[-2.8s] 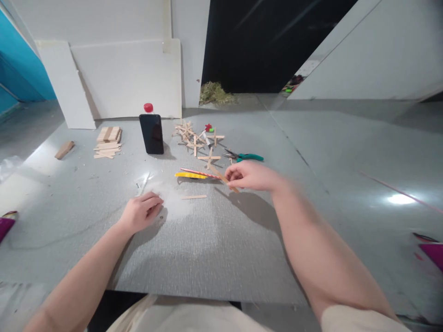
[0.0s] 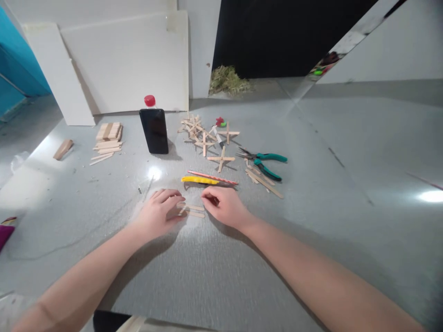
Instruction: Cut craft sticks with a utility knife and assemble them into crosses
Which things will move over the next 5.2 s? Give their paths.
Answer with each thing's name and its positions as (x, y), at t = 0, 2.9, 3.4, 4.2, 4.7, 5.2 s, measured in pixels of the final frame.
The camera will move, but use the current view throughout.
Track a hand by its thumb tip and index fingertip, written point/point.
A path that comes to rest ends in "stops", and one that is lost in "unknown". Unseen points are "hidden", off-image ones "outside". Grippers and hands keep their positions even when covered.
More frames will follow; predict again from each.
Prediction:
wooden craft stick: (192, 214) (110, 172) (110, 167) (107, 169) stops
pink pencil: (213, 178) (213, 178) (213, 178) (209, 179) (212, 177) (213, 189)
left hand: (183, 213)/(184, 202) (111, 176)/(105, 172) (113, 171)/(106, 166) unknown
right hand: (204, 199)/(202, 203) (273, 283)/(250, 271) (198, 215)/(192, 218) (219, 185)/(212, 182) (222, 184)/(225, 177) (225, 185)/(222, 185)

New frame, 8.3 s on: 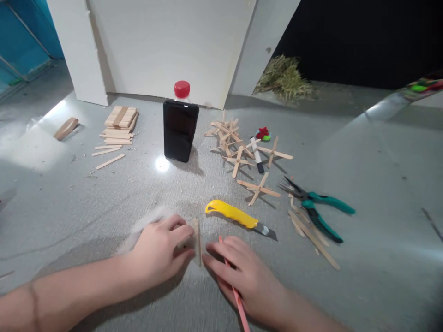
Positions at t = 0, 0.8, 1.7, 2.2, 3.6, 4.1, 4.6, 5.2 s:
pink pencil: (237, 295) (235, 306) (212, 272) (226, 329) (231, 292) (234, 297) stops
left hand: (188, 249)/(189, 243) (194, 253)/(194, 231) (196, 252)/(198, 234) (194, 243)/(201, 230) (201, 257)/(205, 225) stops
right hand: (218, 267)/(202, 261) (219, 278)/(200, 270) (209, 299)/(195, 283) (211, 293)/(193, 266) (225, 279)/(199, 257) (219, 278)/(199, 257) (223, 273)/(200, 256) (225, 270)/(200, 256)

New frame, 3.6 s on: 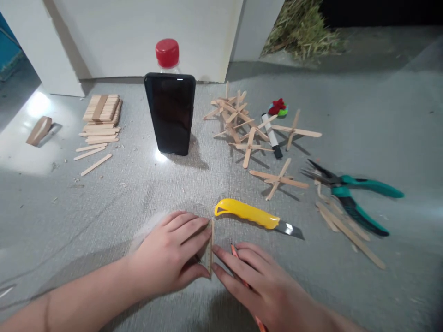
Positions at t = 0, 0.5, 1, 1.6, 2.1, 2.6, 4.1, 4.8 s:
pink pencil: (255, 312) (259, 319) (260, 320) (262, 325) (263, 326) (263, 326) (322, 265) (303, 291)
left hand: (214, 274)/(214, 234) (215, 275)/(215, 233) (215, 277)/(214, 233) (214, 276)/(214, 233) (212, 276)/(214, 234) (212, 272)/(215, 234) stops
right hand: (245, 292)/(212, 270) (237, 293)/(211, 270) (242, 288)/(212, 270) (244, 286)/(212, 270) (242, 285)/(213, 270) (242, 286)/(212, 270) (232, 245)/(242, 254) (233, 253)/(238, 262)

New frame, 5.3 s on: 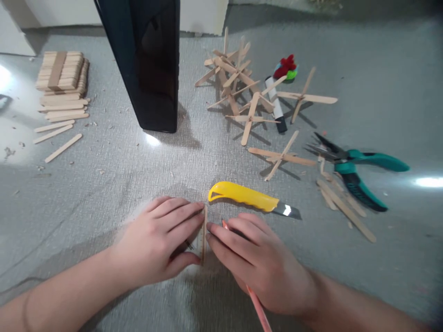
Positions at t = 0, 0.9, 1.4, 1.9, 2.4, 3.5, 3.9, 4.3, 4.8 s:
pink pencil: (257, 306) (261, 305) (262, 305) (263, 306) (265, 308) stops
left hand: (203, 259)/(206, 218) (204, 255)/(206, 216) (203, 255)/(205, 216) (203, 256)/(206, 214) (202, 253)/(206, 213) (200, 249)/(205, 210) stops

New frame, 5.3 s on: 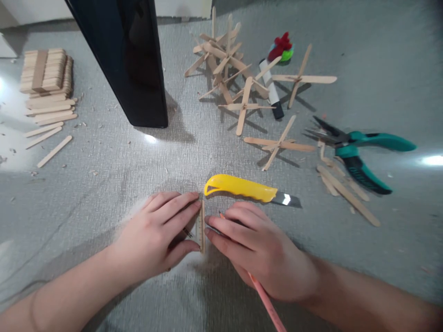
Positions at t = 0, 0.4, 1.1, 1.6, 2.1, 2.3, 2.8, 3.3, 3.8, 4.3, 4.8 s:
pink pencil: (267, 301) (267, 300) (313, 276) (314, 278) (322, 278) (323, 278) (321, 276) (320, 277) (321, 279) (323, 275) (324, 276)
right hand: (223, 239)/(206, 239) (224, 238)/(207, 239) (232, 232)/(226, 237) (218, 231)/(234, 242) (217, 230)/(232, 241) (217, 230)/(232, 242) (217, 228)/(230, 242) (218, 230)/(231, 243) stops

